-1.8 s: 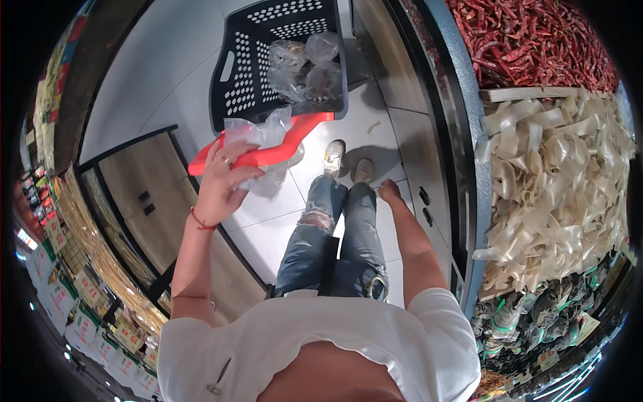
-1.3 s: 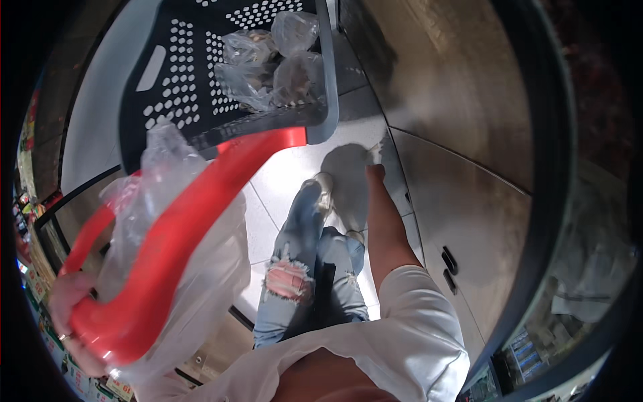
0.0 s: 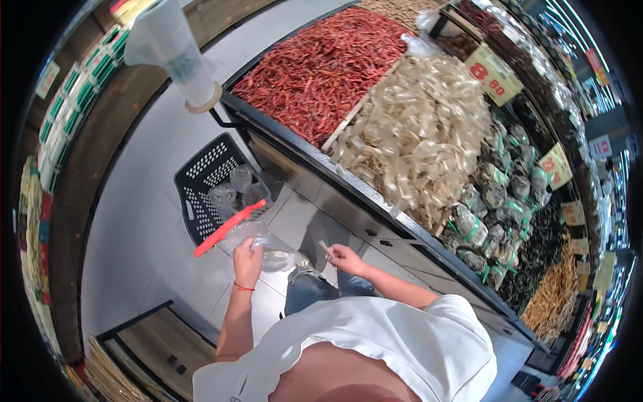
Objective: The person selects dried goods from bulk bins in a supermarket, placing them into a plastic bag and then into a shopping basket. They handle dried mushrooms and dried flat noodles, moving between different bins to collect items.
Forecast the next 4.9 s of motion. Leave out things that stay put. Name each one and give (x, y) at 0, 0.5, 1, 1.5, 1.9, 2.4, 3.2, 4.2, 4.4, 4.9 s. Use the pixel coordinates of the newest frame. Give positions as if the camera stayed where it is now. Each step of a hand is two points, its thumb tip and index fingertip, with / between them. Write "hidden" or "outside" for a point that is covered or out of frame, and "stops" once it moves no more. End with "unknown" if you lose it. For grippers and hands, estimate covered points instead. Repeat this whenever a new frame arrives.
clear plastic bag: (263, 247) (358, 218) (388, 189) (407, 145) (400, 126) (401, 102) (403, 97) (403, 101) (405, 98) (398, 96)
handful of dried flat noodles: hidden hidden hidden hidden hidden hidden (459, 93) (468, 93) (481, 89) (401, 107)
left hand: (260, 245)/(260, 248) (354, 211)/(357, 214) (390, 156)/(401, 150) (377, 145)/(389, 120) (382, 94)/(395, 97) (383, 83)/(395, 84) (382, 77)/(392, 78) stops
right hand: (328, 259)/(327, 256) (369, 240)/(363, 228) (386, 205)/(372, 199) (412, 145)/(404, 133) (395, 147)/(387, 138) (455, 99)/(464, 84) (455, 105)/(457, 84) (470, 98)/(471, 84) (476, 83)/(480, 82) (397, 116)/(394, 93)

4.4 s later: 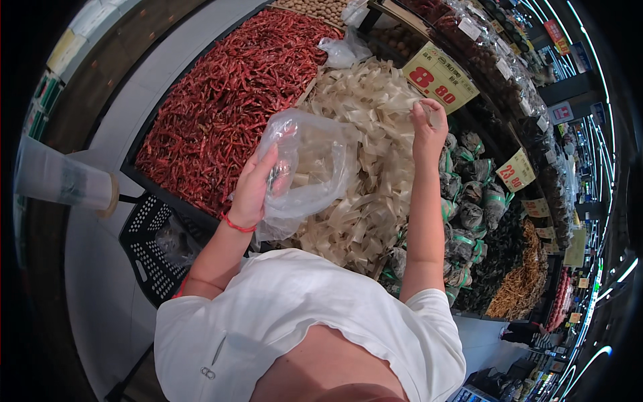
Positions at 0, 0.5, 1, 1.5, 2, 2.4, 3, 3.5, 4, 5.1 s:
clear plastic bag: (304, 169) (295, 169) (302, 172) (303, 175) (302, 176) (303, 175) (303, 174) (296, 176) (284, 176) (289, 166)
handful of dried flat noodles: (422, 114) (306, 172) hidden hidden hidden hidden hidden hidden hidden hidden
handful of dried flat noodles: hidden hidden hidden hidden (396, 144) (396, 144) (424, 144) (323, 156) hidden hidden
left hand: (275, 149)/(291, 134) (269, 149)/(285, 134) (271, 153)/(286, 139) (265, 152)/(280, 137) (271, 155)/(286, 140) (271, 156)/(286, 141) (271, 157)/(287, 143) (273, 153)/(290, 139) (261, 151)/(275, 142) (249, 137)/(262, 117)
right hand: (415, 107)/(420, 103) (302, 183)/(296, 152) (308, 186)/(307, 152) (386, 164)/(408, 138) (388, 154)/(402, 130) (387, 146)/(404, 126) (413, 138)/(431, 129) (317, 166)/(340, 145) (296, 187)/(301, 145) (340, 152)/(344, 136)

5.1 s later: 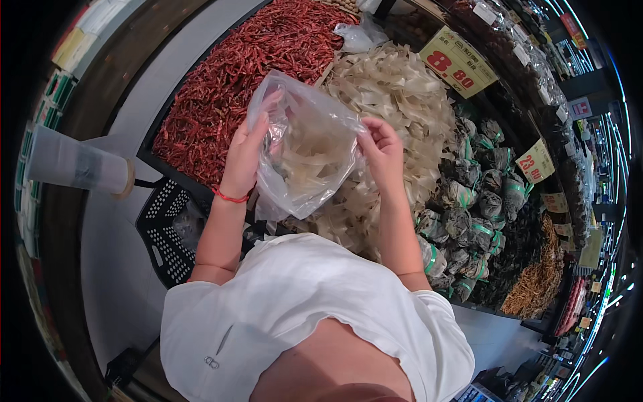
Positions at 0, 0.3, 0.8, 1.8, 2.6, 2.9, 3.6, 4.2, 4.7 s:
clear plastic bag: (306, 146) (318, 154) (325, 157) (326, 157) (322, 156) (311, 155) (313, 154) stops
handful of dried flat noodles: hidden hidden (418, 160) (418, 155) (428, 139) hidden hidden hidden hidden
left hand: (266, 114)/(280, 96) (277, 130)/(291, 115) (290, 135)/(305, 122) (288, 138)/(304, 128) (290, 133)/(305, 120) (287, 132)/(303, 118) (273, 131)/(290, 119) (280, 130)/(296, 120) (280, 131)/(297, 122)
right hand: (359, 134)/(363, 118) (422, 145)/(447, 132) (408, 168)/(430, 145) (413, 158)/(424, 142) (420, 130)/(432, 121) (330, 147)/(339, 117) (366, 143)/(365, 131) (402, 189)/(426, 163) (409, 188)/(425, 164)

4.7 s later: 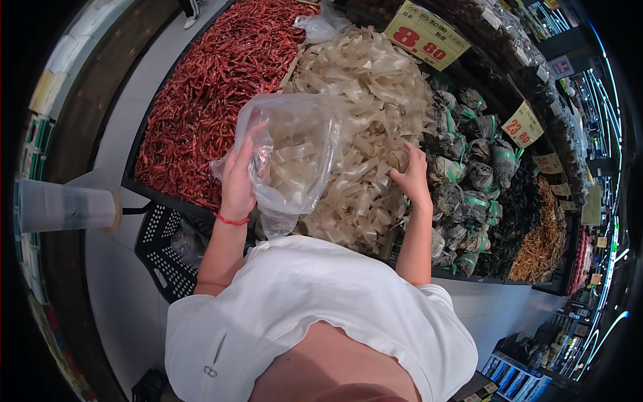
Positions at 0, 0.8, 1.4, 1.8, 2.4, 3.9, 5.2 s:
handful of dried flat noodles: (399, 159) (402, 149) (417, 134) hidden hidden hidden hidden
right hand: (393, 170)/(406, 143) (402, 154)/(404, 141) (414, 127)/(410, 121) (309, 144)/(307, 113) (397, 169)/(414, 141) (384, 179)/(384, 155) (312, 146)/(310, 120)

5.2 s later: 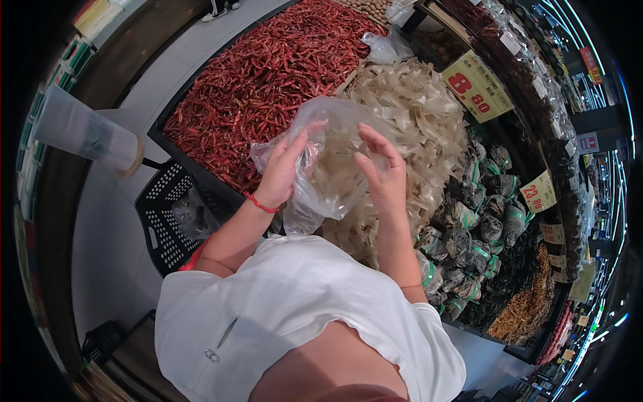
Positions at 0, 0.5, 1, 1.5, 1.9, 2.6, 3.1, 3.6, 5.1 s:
clear plastic bag: (330, 161) (332, 158) (323, 145) (337, 156) (339, 156) (338, 157) stops
left hand: (303, 132)/(321, 123) (299, 130)/(317, 121) (259, 99)/(278, 85) (298, 120)/(311, 118) (295, 119)/(310, 113) (297, 123)/(314, 119) (295, 123)/(313, 123) (295, 122)/(312, 124) (300, 121)/(320, 114)
right hand: (359, 158)/(363, 134) (393, 146)/(405, 127) (407, 148)/(409, 135) (441, 169)/(450, 157) (416, 209)/(441, 185) (410, 196)/(426, 185) (423, 188)/(431, 186) (431, 184)/(434, 181) (345, 159)/(349, 126)

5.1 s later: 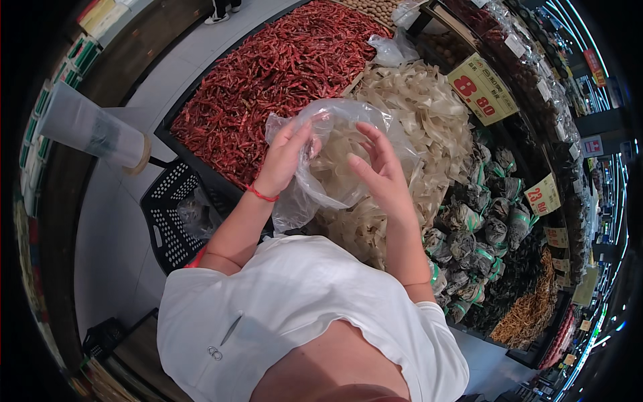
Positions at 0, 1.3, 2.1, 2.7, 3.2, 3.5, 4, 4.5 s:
right hand: (351, 160)/(356, 128) (395, 192)/(416, 169) (392, 211)/(404, 175) (398, 203)/(404, 179) (390, 204)/(400, 174) (388, 204)/(396, 174) (392, 199)/(399, 174) (397, 196)/(401, 182)

